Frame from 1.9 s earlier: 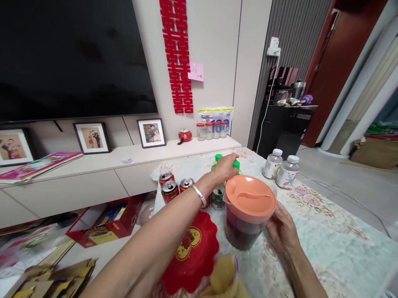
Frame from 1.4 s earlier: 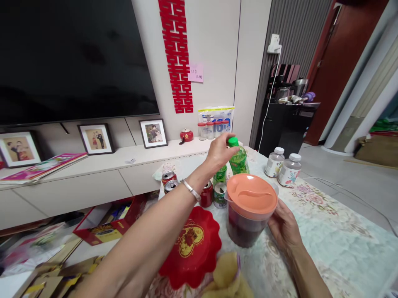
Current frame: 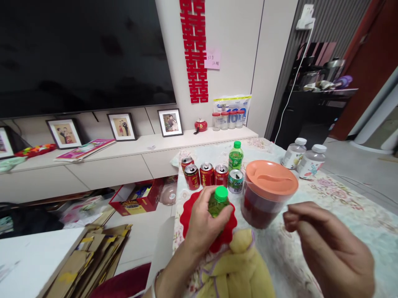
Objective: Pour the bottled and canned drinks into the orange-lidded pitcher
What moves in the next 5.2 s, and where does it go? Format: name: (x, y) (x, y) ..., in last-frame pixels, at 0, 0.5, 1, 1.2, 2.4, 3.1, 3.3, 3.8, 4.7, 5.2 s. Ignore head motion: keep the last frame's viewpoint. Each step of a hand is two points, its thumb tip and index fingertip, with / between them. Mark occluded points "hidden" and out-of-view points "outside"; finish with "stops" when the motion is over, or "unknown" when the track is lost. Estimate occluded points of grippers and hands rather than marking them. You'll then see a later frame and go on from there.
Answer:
green plastic bottle: (217, 210) (234, 228) (233, 223) (220, 208) (208, 198) (217, 202) (216, 201) (216, 198) (219, 196) (220, 195)
green bottle cap: (221, 194) (260, 225) (275, 223) (274, 231) (267, 256) stops
clear pitcher with orange lid: (266, 195) (266, 195) (266, 195) (266, 195) (266, 195) (266, 194) (268, 194) (264, 191) (254, 183) (253, 182)
left hand: (228, 206)/(224, 194) (259, 233)/(252, 210) (246, 233)/(244, 203) (231, 211)/(221, 190) (218, 199)/(204, 184) (224, 205)/(206, 192) (222, 205)/(206, 193) (221, 206)/(204, 193) (223, 206)/(207, 190) (223, 206)/(207, 190)
right hand: (293, 222)/(291, 209) (253, 229)/(254, 218) (273, 231)/(269, 215) (273, 236)/(266, 226) (287, 230)/(293, 239) (299, 186)/(289, 187) (292, 181)/(286, 179) unknown

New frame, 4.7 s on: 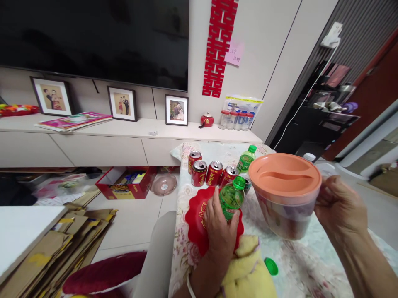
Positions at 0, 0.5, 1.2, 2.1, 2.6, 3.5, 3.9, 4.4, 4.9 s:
clear pitcher with orange lid: (285, 195) (286, 194) (288, 191) (288, 190) (288, 188) stops
right hand: (319, 182)/(335, 194) (321, 173)/(342, 190) (323, 166)/(346, 185) (320, 161)/(342, 177) (321, 156)/(340, 171) (321, 154)/(332, 168) (321, 152)/(331, 167) (321, 151)/(330, 165) (320, 150)/(333, 167)

